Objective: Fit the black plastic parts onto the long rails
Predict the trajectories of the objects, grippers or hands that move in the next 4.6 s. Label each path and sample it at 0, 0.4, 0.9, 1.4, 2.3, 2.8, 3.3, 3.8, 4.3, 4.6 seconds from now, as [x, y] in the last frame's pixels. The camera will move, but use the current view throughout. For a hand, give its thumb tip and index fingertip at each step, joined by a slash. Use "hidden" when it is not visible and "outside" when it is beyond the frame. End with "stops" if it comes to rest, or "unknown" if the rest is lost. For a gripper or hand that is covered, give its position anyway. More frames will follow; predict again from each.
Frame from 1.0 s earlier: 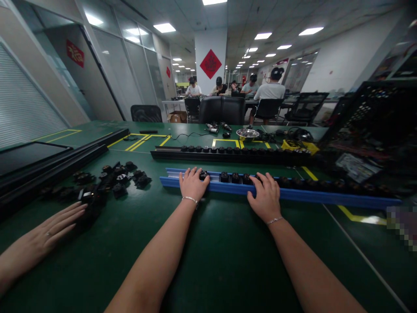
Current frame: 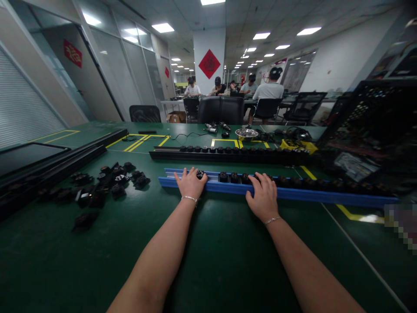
black plastic socket module: [200, 175] [195, 174] [194, 173] [192, 174] [191, 174] [184, 173] [184, 172] [180, 173] [173, 172] [168, 171]
left hand: [205, 174]/[200, 170] [200, 173]/[196, 170] [198, 173]/[195, 169] [197, 173]/[192, 168] [194, 175]/[188, 171] [188, 174]/[183, 171] [188, 174]/[183, 171] [184, 173]/[178, 171] [176, 171]/[172, 171] [172, 171]/[167, 170]
right hand: [251, 191]/[249, 177] [251, 191]/[249, 177] [250, 191]/[249, 177] [250, 190]/[248, 185] unknown

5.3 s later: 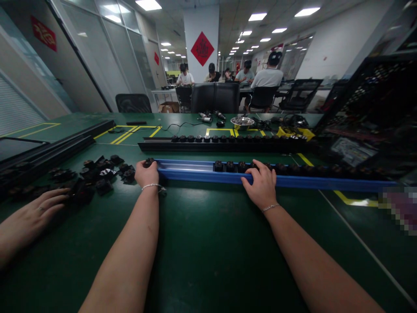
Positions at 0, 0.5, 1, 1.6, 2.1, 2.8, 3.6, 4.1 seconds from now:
black plastic socket module: [148, 163] [130, 166] hidden hidden hidden hidden hidden hidden
black plastic socket module: [218, 166] [218, 166] [218, 166] [217, 167] [217, 166] [214, 166] [210, 166] [208, 166]
left hand: [154, 162]/[147, 162] [139, 166]/[129, 165] [136, 171]/[128, 166] [220, 169]/[215, 160] [222, 167]/[218, 163] [219, 167]/[214, 162] [215, 167]/[209, 162] [213, 167]/[208, 162]

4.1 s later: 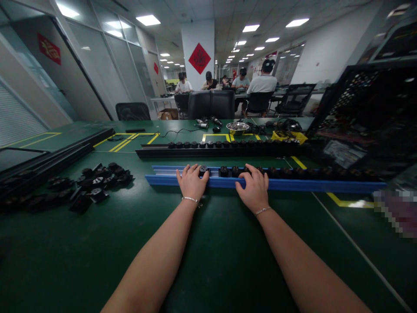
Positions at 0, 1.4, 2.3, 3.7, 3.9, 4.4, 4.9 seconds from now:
black plastic socket module: [203, 171] [196, 171] [193, 171] [189, 170] [189, 170] [180, 169] [172, 169]
left hand: [207, 172]/[203, 167] [198, 171]/[195, 167] [197, 171]/[192, 168] [193, 171]/[187, 168] [193, 170]/[188, 168] [185, 170]/[181, 167] [176, 170]/[171, 167]

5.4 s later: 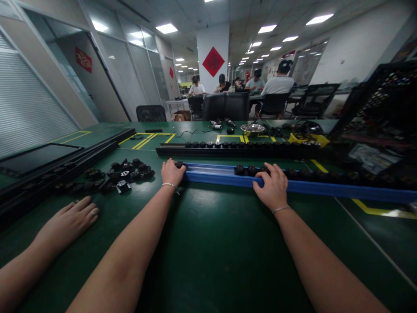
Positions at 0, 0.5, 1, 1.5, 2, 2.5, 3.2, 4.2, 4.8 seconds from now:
black plastic socket module: [179, 165] [168, 164] [155, 169] [154, 173] stops
black plastic socket module: [239, 170] [239, 170] [239, 170] [239, 170] [239, 170] [239, 170] [236, 169] [221, 168] [213, 167]
left hand: [182, 167]/[178, 164] [172, 166]/[168, 165] [160, 170]/[156, 170] [158, 174]/[152, 172] [187, 161]/[186, 152] [246, 173]/[239, 166] [243, 170]/[236, 168] [227, 170]/[222, 166] [219, 170]/[215, 165]

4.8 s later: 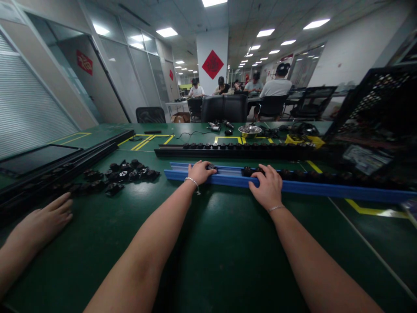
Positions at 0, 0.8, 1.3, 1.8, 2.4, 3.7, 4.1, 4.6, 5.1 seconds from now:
black plastic socket module: [210, 168] [205, 168] [201, 168] [197, 168] [187, 166] [174, 165] [172, 165] [166, 165] [148, 167]
left hand: [216, 170]/[212, 166] [209, 170]/[205, 165] [203, 169]/[200, 165] [199, 169]/[196, 165] [191, 168]/[188, 164] [176, 167]/[175, 163] [175, 167]/[174, 164] [170, 167]/[169, 164] [153, 168]/[152, 167]

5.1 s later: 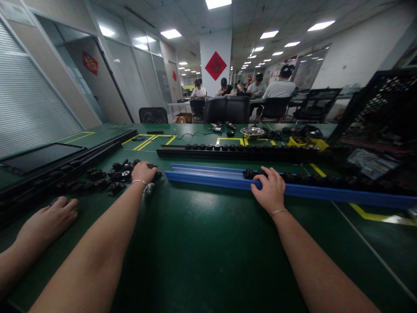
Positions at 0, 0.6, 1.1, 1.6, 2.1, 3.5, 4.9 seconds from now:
black plastic socket module: [150, 167] [138, 180] [139, 181] [141, 186] stops
black plastic socket module: [248, 174] [248, 174] [248, 174] [248, 174] [248, 174] [240, 173] [225, 172]
left hand: [155, 168]/[154, 167] [143, 182]/[143, 179] [143, 182]/[142, 174] [190, 173]/[191, 163] [246, 192]/[252, 180] [244, 191]/[248, 176] [228, 186]/[231, 174]
right hand: [254, 184]/[254, 183] [254, 184]/[254, 182] [254, 184]/[254, 182] [254, 184]/[254, 182] [254, 184]/[252, 178] [255, 184]/[255, 174] unknown

